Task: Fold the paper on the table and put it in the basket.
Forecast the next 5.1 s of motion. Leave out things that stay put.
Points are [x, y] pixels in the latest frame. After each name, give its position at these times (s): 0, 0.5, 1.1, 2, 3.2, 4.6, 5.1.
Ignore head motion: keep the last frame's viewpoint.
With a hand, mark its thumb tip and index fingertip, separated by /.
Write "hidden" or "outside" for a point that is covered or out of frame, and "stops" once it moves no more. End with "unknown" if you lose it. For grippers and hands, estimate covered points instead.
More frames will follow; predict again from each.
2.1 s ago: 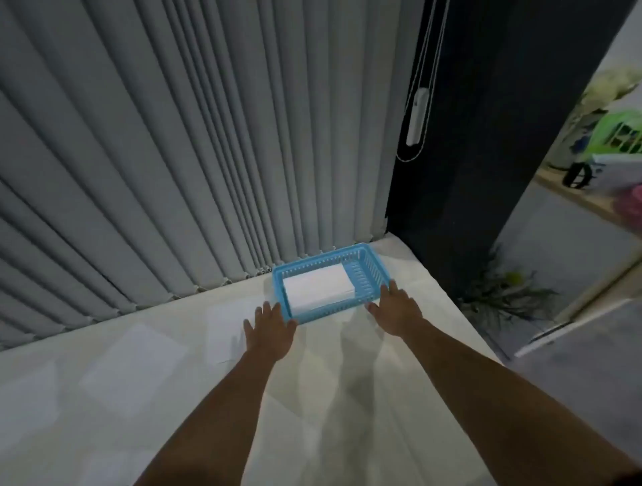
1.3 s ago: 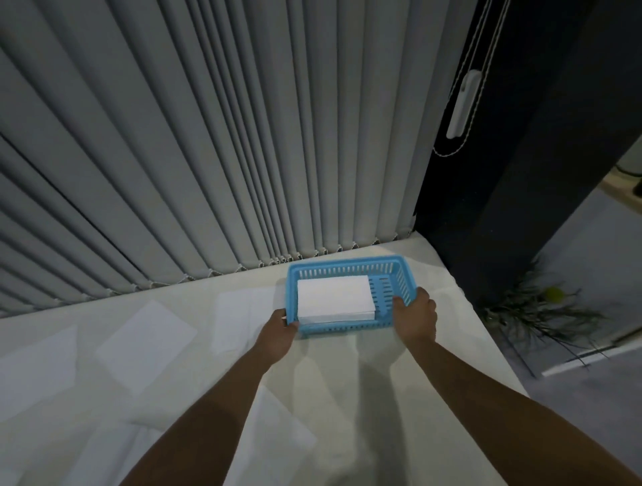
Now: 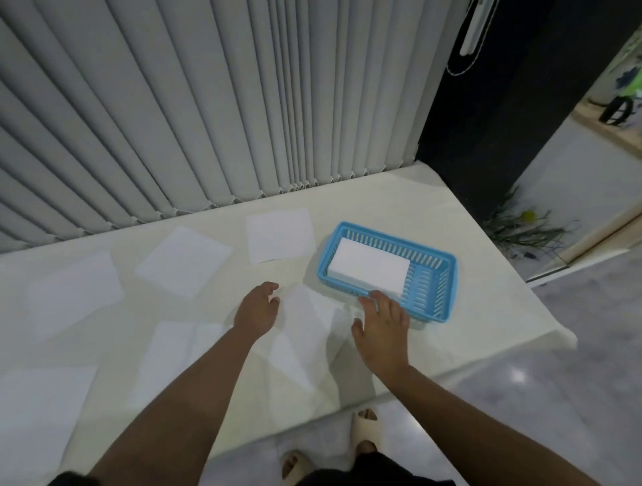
white paper sheet: [306, 336] [306, 336] [286, 340] [290, 360] [285, 280] [373, 263] [370, 264]
left hand: [276, 298]/[276, 288] [302, 299]/[307, 275] [257, 310]/[265, 308] [284, 353]/[281, 326] [275, 291]/[276, 286] [322, 254]/[334, 250] [324, 254]/[334, 250]
right hand: [357, 326]/[362, 304] [346, 317]/[343, 307] [315, 316]/[314, 318] [301, 365]/[320, 352] [308, 295]/[304, 293] [409, 272]/[408, 276] [401, 271]/[402, 277]

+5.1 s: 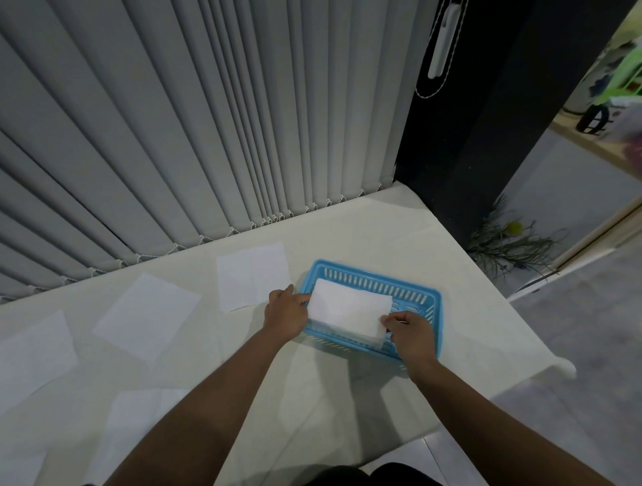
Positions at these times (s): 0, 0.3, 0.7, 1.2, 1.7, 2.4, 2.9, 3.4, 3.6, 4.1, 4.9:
white paper sheet: [253, 276] [253, 276] [253, 276] [253, 276] [253, 276] [253, 279] [237, 276] [232, 285] [237, 297] [242, 290] [243, 269]
left hand: [298, 300]/[310, 293] [304, 296]/[308, 279] [336, 314]/[330, 285] [281, 293]/[270, 276] [240, 288]/[214, 286] [227, 297]/[217, 292] [205, 296]/[205, 294] [192, 295]/[193, 271] [210, 306]/[219, 296] [223, 291]/[223, 283] [242, 272]/[238, 268]
right hand: [383, 315]/[384, 321] [388, 315]/[395, 312] [365, 327]/[375, 298] [348, 293]/[350, 280] [264, 262]/[256, 251] [231, 261]/[214, 251] [226, 253]/[224, 255] [226, 249]/[221, 256] [247, 259]/[243, 266] [256, 288]/[250, 274] [270, 272]/[272, 291]

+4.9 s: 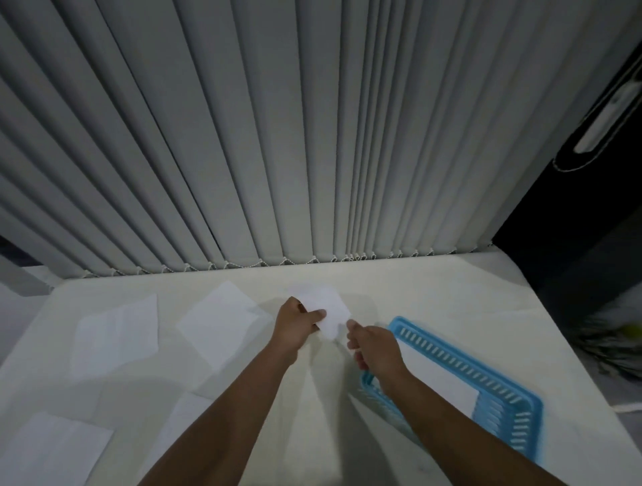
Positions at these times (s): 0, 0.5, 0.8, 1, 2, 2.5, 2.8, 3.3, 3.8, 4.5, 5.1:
blue plastic basket: [453, 391] [453, 391] [453, 391] [453, 391] [453, 391] [453, 391] [453, 391] [453, 391] [453, 391] [406, 383] [334, 382]
white paper sheet: [324, 309] [394, 342] [427, 348] [446, 356] [432, 384] [429, 384] [429, 387] [426, 383] [433, 388] [390, 386] [308, 378]
left hand: [324, 313]/[319, 306] [392, 352]/[385, 356] [421, 355]/[423, 356] [417, 353]/[416, 351] [378, 355]/[383, 344] [383, 357]/[383, 345] [388, 362]/[384, 347] [410, 388]/[402, 349] [405, 388]/[396, 351] [364, 375]/[347, 359] [276, 356]/[269, 344]
right hand: [352, 322]/[349, 341] [429, 344]/[428, 356] [455, 381]/[465, 398] [474, 397]/[484, 418] [480, 417]/[478, 419] [470, 407]/[469, 407] [470, 407]/[486, 391] [437, 412]/[453, 377] [468, 420]/[493, 393] [438, 417]/[492, 403] [347, 422]/[402, 413]

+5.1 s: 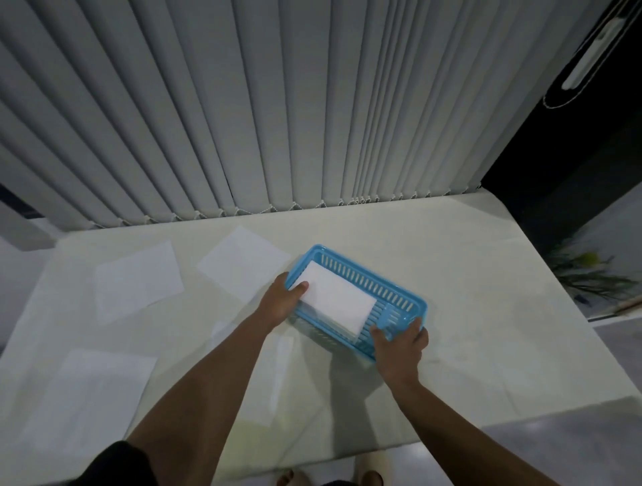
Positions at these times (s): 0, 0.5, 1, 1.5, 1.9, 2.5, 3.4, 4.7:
white paper sheet: [336, 297] [328, 302] [321, 297] stops
white paper sheet: [256, 373] [256, 373] [256, 373] [256, 373] [241, 372] [240, 376] [235, 370] [215, 306]
left hand: [306, 280]/[294, 274] [291, 291]/[274, 275] [211, 361]/[195, 346] [205, 380]/[195, 372] [192, 382]/[198, 382] [185, 388]/[186, 374] [209, 366]/[218, 360] [207, 306]/[213, 298]
right hand: [374, 328]/[419, 318] [367, 332]/[411, 317] [269, 332]/[266, 306] [230, 343]/[210, 326] [225, 332]/[199, 317] [219, 334]/[217, 336] [259, 342]/[248, 328] [242, 323]/[244, 327]

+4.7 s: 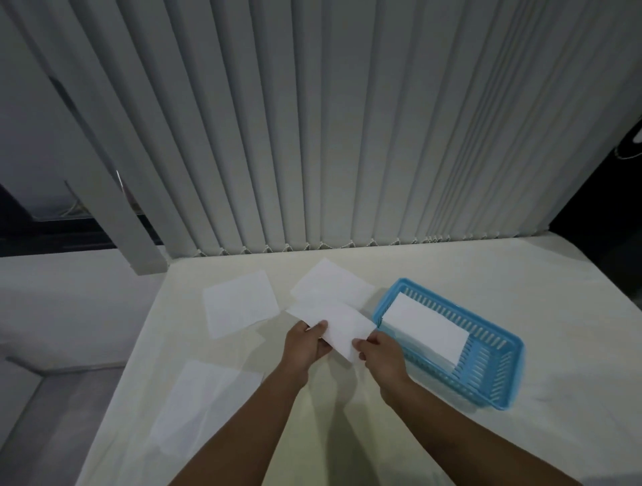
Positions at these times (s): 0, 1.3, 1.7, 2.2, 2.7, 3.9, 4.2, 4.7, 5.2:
white paper sheet: [333, 323] [435, 329] [430, 325] [427, 325] [431, 326] [425, 334] stops
left hand: [325, 323]/[328, 317] [378, 308]/[387, 307] [370, 306]/[384, 305] [372, 304]/[382, 302] [390, 300]/[390, 290] [326, 294]/[312, 280] [314, 284]/[301, 271] [300, 280]/[303, 283] [314, 287]/[318, 285]
right hand: [356, 341]/[358, 345] [470, 350]/[473, 355] [462, 340]/[464, 344] [456, 340]/[460, 345] [470, 335]/[472, 341] [368, 289]/[369, 271] [336, 275]/[333, 259] [326, 270]/[316, 259] [346, 265]/[343, 270]

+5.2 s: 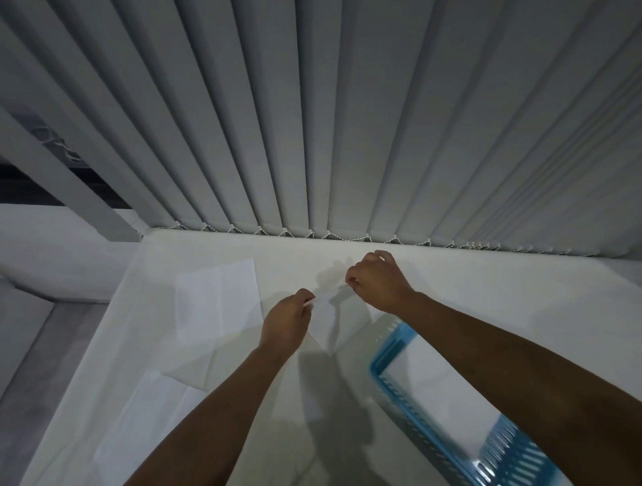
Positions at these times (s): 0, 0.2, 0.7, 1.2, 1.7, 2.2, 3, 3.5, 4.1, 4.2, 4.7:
white paper sheet: [339, 313] [342, 319] [345, 315] [348, 312] [362, 316] [429, 371] [460, 390] [452, 397] [445, 391] stops
left hand: [306, 303]/[312, 298] [321, 320]/[326, 314] [329, 306]/[324, 292] [330, 302]/[326, 306] [365, 325]/[361, 309] [404, 351]/[404, 359] [406, 360]/[408, 365] [386, 343]/[398, 342] [377, 341]/[396, 338] [379, 340]/[399, 335] [398, 344]/[405, 327]
right hand: [352, 277]/[348, 280] [364, 296]/[359, 299] [366, 308]/[358, 290] [376, 305]/[366, 295] [388, 342]/[381, 371] [449, 393]/[465, 417] [491, 427]/[505, 443] [498, 435]/[509, 457] [486, 422]/[499, 442] [485, 421]/[496, 439] [497, 412]/[515, 419]

